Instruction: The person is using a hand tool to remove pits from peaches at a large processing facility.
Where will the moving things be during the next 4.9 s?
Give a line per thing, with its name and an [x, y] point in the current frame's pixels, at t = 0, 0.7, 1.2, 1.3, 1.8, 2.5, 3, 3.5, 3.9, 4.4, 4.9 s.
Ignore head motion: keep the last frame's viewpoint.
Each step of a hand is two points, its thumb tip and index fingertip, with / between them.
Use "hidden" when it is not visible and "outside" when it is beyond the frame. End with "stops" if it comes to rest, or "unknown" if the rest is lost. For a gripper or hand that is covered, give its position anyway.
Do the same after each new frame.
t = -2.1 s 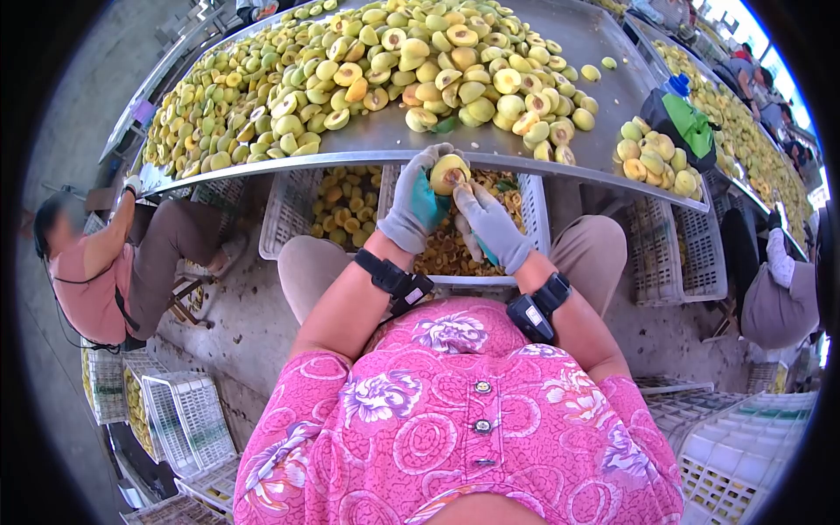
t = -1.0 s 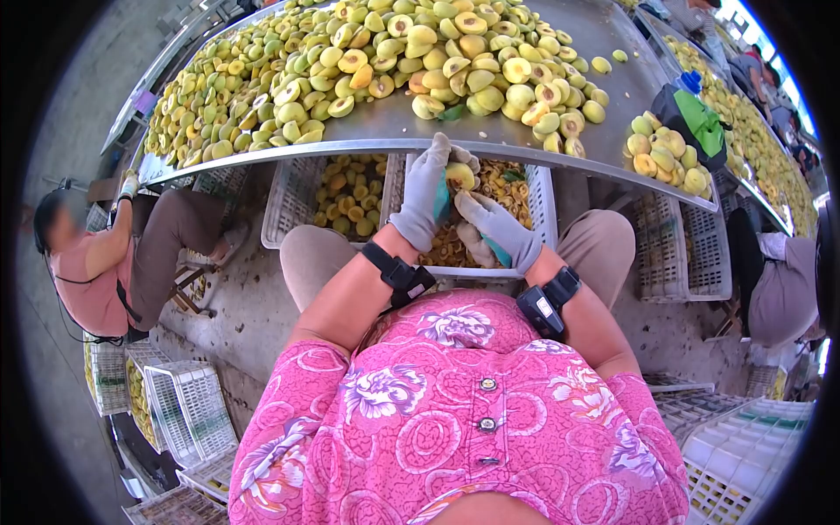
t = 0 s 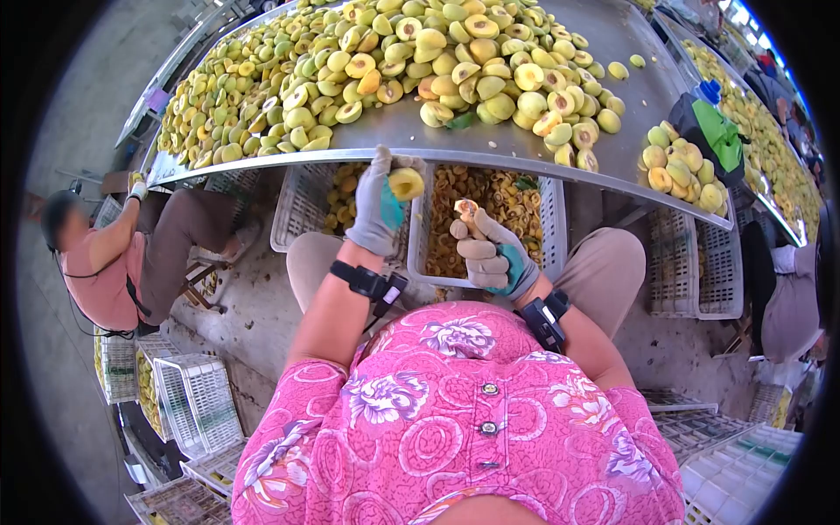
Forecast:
pitting tool with wooden handle: [470, 218] [479, 195] [564, 178] [527, 186] [553, 174] [701, 171] [709, 171] [639, 126] [551, 97] [537, 68] [547, 68]
pale yellow peach half: [436, 114] [434, 119] [512, 156] [484, 155] [517, 165] hidden hidden hidden hidden hidden hidden
left hand: [388, 146]/[414, 162] [447, 114]/[426, 98] [498, 156]/[502, 141] [479, 153]/[484, 139] [518, 162]/[518, 151] [426, 123]/[419, 115] [427, 125]/[422, 124] [429, 126]/[422, 126] [437, 122]/[413, 101] [433, 127]/[416, 107] [428, 124]/[416, 102]
right hand: [478, 208]/[464, 234] [480, 196]/[473, 209] [529, 179]/[527, 180] [506, 199]/[505, 194] [533, 188]/[541, 157] [691, 173]/[703, 156] [701, 173]/[719, 159] [627, 126]/[638, 116] [536, 97]/[564, 86] [521, 65]/[539, 67] [524, 73]/[530, 68]

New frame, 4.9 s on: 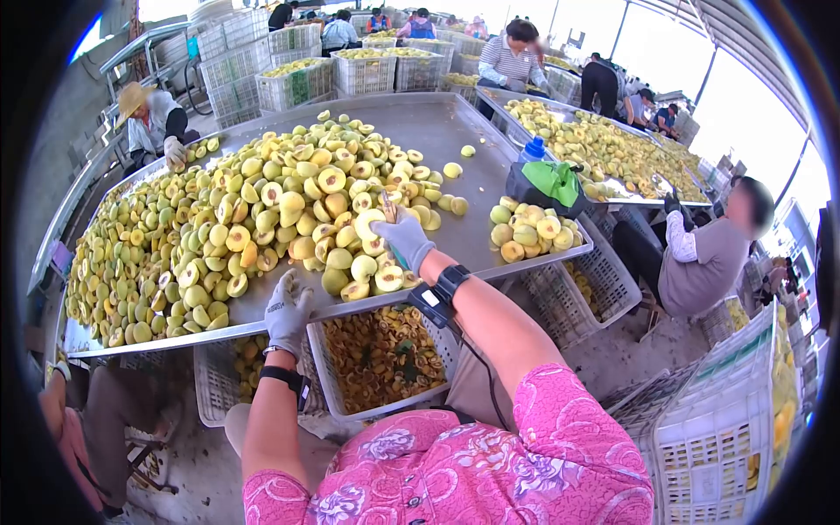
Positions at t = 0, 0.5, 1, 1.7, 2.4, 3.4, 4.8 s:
pitting tool with wooden handle: [390, 210] [362, 312] [372, 342] [366, 362] [374, 367] [367, 333] [369, 351]
orange-yellow peach half: hidden [347, 324] [353, 330] [356, 347] hidden hidden hidden
yellow peach half with dark center: hidden hidden hidden hidden hidden [333, 310] [360, 339]
left hand: [307, 288]/[293, 269] [319, 312]/[353, 300] [328, 312]/[348, 306] [324, 313]/[355, 330] [269, 312]/[266, 314] [306, 294]/[325, 285] [331, 305]/[362, 318]
right hand: [373, 223]/[377, 213] [354, 325]/[358, 315] [370, 352]/[373, 349] [367, 364]/[365, 377] [382, 356]/[373, 378] [370, 342]/[369, 351] [370, 353]/[366, 359]

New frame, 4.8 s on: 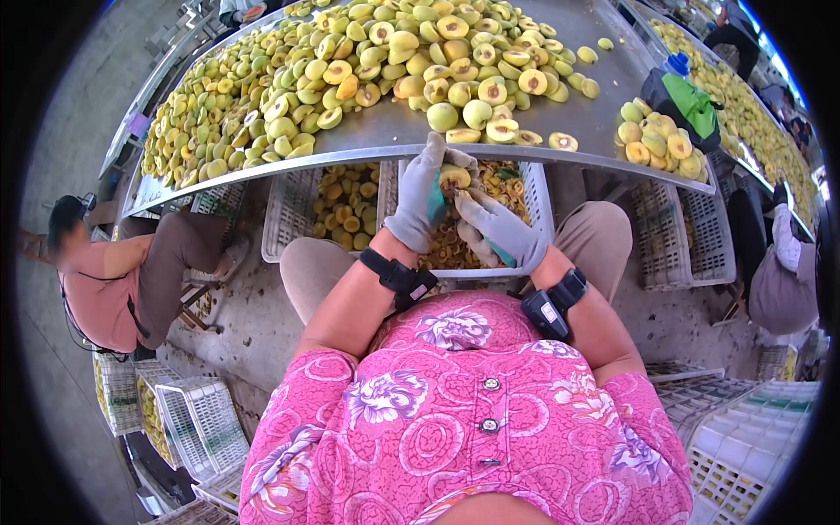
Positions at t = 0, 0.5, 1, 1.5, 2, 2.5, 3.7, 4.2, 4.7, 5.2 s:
pitting tool with wooden handle: [461, 193] [455, 203] [445, 219] [438, 223] [455, 207] [465, 191] [452, 189] [450, 197] [450, 204] [452, 218]
yellow peach half with dark center: [454, 179] [450, 188] [445, 201] [425, 197] hidden hidden hidden hidden hidden hidden
light green peach half: [442, 117] [442, 117] [442, 117] [442, 117] [442, 117] [428, 116] [443, 177] [445, 181] [448, 186] [452, 203]
left hand: [430, 132]/[463, 156] [435, 140]/[459, 170] [434, 156]/[453, 190] [396, 159]/[421, 176] [424, 119]/[402, 105] [423, 103]/[426, 92] [413, 149]/[445, 151] [426, 146]/[442, 160] [426, 142]/[449, 159] [459, 158]/[462, 192]
right hand: [461, 195]/[454, 203] [455, 205]/[450, 218] [449, 214]/[442, 239] [448, 208]/[436, 232] [460, 194]/[447, 208] [468, 191]/[456, 211] [450, 197]/[462, 194] [443, 203]/[441, 206] [447, 203]/[443, 213] [443, 213]/[439, 234]

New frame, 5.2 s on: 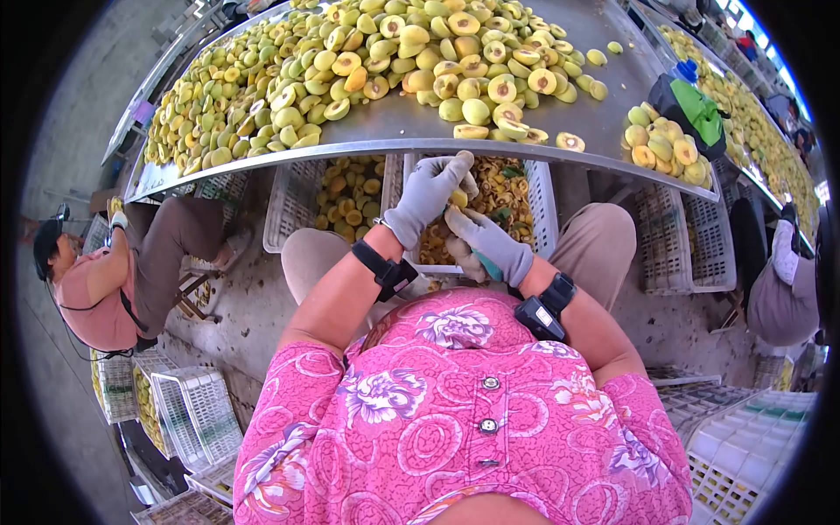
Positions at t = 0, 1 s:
pitting tool with wooden handle: [458, 211] [438, 204]
light green peach half: [458, 197] [427, 181]
left hand: [467, 152]/[468, 186] [398, 149]/[416, 164]

